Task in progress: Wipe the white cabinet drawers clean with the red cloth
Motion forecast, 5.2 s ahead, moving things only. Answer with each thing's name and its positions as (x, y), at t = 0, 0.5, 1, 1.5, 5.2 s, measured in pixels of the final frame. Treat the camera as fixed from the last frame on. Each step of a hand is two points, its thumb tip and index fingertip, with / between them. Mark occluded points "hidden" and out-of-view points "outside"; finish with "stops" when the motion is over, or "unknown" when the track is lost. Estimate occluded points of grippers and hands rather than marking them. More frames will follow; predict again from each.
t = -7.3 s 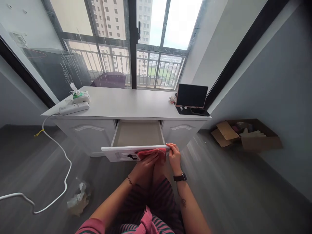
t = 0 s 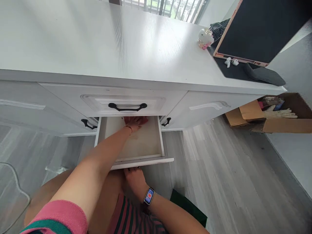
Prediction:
red cloth: (136, 120) (129, 147) (119, 125) (118, 126) (145, 140)
white drawer with black handle: (132, 165) (130, 166) (131, 166) (131, 166) (125, 142)
left hand: (142, 126)/(142, 118) (133, 157)/(135, 153) (123, 132)/(126, 128) (117, 131)/(119, 130) (153, 143)/(149, 140)
right hand: (128, 174)/(125, 166) (129, 173)/(126, 167) (129, 173)/(125, 165) (130, 172)/(125, 165) (155, 136)/(153, 131)

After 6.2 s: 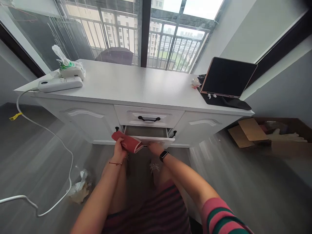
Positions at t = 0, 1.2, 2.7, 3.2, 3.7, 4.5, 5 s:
red cloth: (128, 142) hidden (124, 154) (124, 156) (119, 155) (98, 168) (84, 178)
white drawer with black handle: (149, 117) (149, 117) (149, 117) (147, 116) (148, 122) (147, 145) (147, 154)
white drawer with black handle: (147, 142) (147, 132) (145, 135) (145, 135) (145, 135) hidden hidden
right hand: (150, 148)/(148, 147) (154, 138)/(153, 134) (155, 159)/(153, 160) (151, 124)/(150, 118) (147, 134)/(145, 127) (148, 159)/(144, 150) (148, 172)/(143, 159)

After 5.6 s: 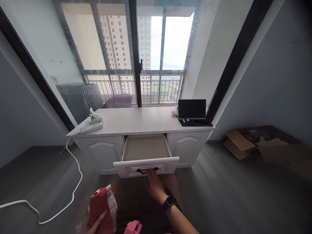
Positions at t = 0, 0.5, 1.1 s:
red cloth: (102, 209) (133, 181) (157, 142)
left hand: (107, 210)/(101, 208) (135, 180)/(136, 169) (154, 145)/(155, 146)
right hand: (150, 185)/(145, 171) (148, 179)/(144, 171) (149, 179)/(145, 171)

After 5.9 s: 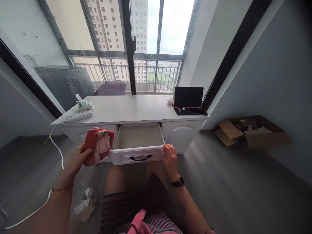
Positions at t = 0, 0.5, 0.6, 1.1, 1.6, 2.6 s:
red cloth: (98, 145) (116, 155) (127, 151) (158, 156) (123, 163) (146, 154)
left hand: (93, 148)/(98, 143) (126, 155)/(120, 152) (136, 154)/(131, 151) (161, 162)/(163, 159) (129, 167)/(134, 164) (149, 159)/(154, 157)
right hand: (163, 151)/(161, 146) (167, 147)/(164, 143) (167, 147)/(164, 143) (171, 144)/(165, 143) stops

